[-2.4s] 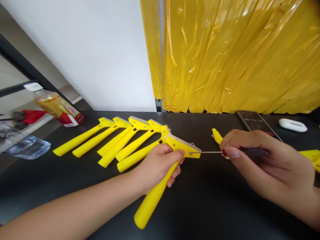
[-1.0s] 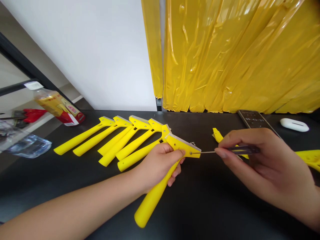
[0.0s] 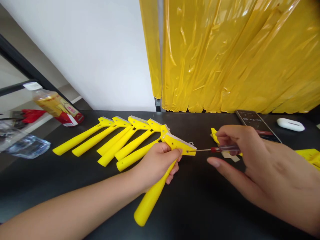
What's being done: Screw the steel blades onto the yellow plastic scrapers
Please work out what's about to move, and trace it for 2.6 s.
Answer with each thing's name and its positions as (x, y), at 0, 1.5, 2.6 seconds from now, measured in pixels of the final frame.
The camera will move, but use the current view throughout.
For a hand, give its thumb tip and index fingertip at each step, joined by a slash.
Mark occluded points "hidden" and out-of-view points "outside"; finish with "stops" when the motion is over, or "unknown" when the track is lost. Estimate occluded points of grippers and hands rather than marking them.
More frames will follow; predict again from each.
right hand: (218, 157)/(221, 151) (219, 158)/(217, 153) (213, 159)/(234, 166)

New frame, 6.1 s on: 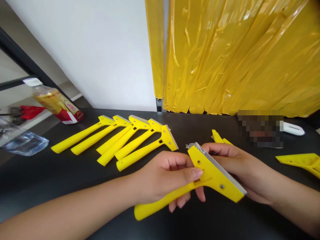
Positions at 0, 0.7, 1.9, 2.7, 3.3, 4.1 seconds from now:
small screwdriver with dark red handle: hidden hidden (219, 141) (217, 140) (217, 139) (240, 144)
yellow scraper with steel blade: (190, 185) (183, 175) (171, 162) (170, 163) (168, 158) (170, 169)
left hand: (207, 169)/(200, 181) (197, 153)/(194, 156) (179, 134)/(174, 144) (180, 134)/(174, 144) (176, 132)/(172, 141) (183, 140)/(180, 148)

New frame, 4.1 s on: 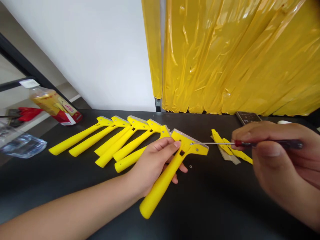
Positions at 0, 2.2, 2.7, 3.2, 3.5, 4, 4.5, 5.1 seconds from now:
small screwdriver with dark red handle: (242, 143) hidden (219, 152) (219, 149) (216, 152) (217, 149) (217, 151) (219, 151)

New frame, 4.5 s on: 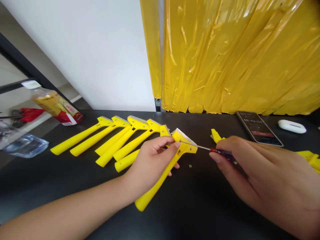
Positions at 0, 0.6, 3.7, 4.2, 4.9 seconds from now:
yellow scraper with steel blade: (166, 169) (167, 169) (127, 139) stops
left hand: (184, 143)/(181, 150) (184, 143)/(182, 149) (196, 156)/(192, 132) (182, 144)/(188, 173) (195, 161)/(189, 176)

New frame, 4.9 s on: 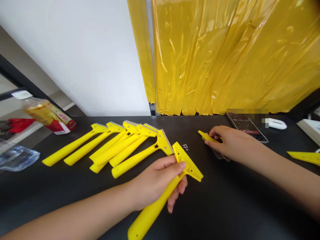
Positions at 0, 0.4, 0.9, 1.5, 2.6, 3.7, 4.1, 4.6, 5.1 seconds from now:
yellow plastic scraper handle: (165, 192) (164, 193) (164, 193) (166, 192) (180, 179) (169, 194) (162, 194) (160, 196) (159, 198)
steel blade: hidden hidden (210, 141) (206, 145) (192, 168) (192, 171) (189, 167) (189, 169) (191, 170)
yellow plastic cover plate: (209, 138) (212, 135) (217, 173) (217, 173) (217, 173) (217, 173) (217, 173) (210, 172) (211, 171)
left hand: (188, 162)/(184, 177) (188, 162)/(183, 176) (191, 166)/(187, 174) (191, 164)/(188, 173) (192, 169)/(196, 173) (193, 164)/(192, 177) (188, 159)/(187, 176) (187, 161)/(186, 179) (190, 162)/(188, 179)
right hand: (206, 140)/(212, 139) (213, 136)/(216, 140) (212, 146)/(219, 148) (206, 141)/(208, 148) (186, 164)/(187, 175) (192, 170)/(200, 176) (200, 159)/(204, 162) (209, 175)/(209, 168) (210, 176)/(209, 167)

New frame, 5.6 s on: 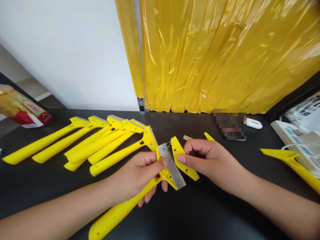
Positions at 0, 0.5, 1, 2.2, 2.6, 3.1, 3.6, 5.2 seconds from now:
small screwdriver with dark red handle: (194, 153) (191, 160) (189, 161) (184, 163) (186, 163) (188, 167) (192, 145) (192, 168)
yellow plastic scraper handle: (138, 197) (138, 197) (139, 199) (138, 201) (138, 200) (138, 199) (133, 184) (150, 155)
steel blade: (173, 166) (169, 162) (167, 167) (177, 171) (177, 170) (176, 167) (161, 142) (162, 146)
yellow plastic cover plate: (183, 159) (177, 163) (173, 165) (170, 173) (170, 172) (169, 170) (155, 147) (156, 149)
left hand: (171, 158)/(168, 174) (170, 157)/(169, 171) (169, 156)/(170, 173) (176, 172)/(171, 178) (175, 170)/(170, 178) (175, 171)/(170, 178) (161, 147)/(157, 153) (159, 159)/(153, 169)
right hand: (176, 156)/(187, 166) (174, 163)/(179, 174) (174, 164)/(181, 173) (171, 173)/(180, 175) (170, 173)/(181, 175) (171, 174)/(177, 183) (188, 148)/(180, 147) (181, 175)/(174, 182)

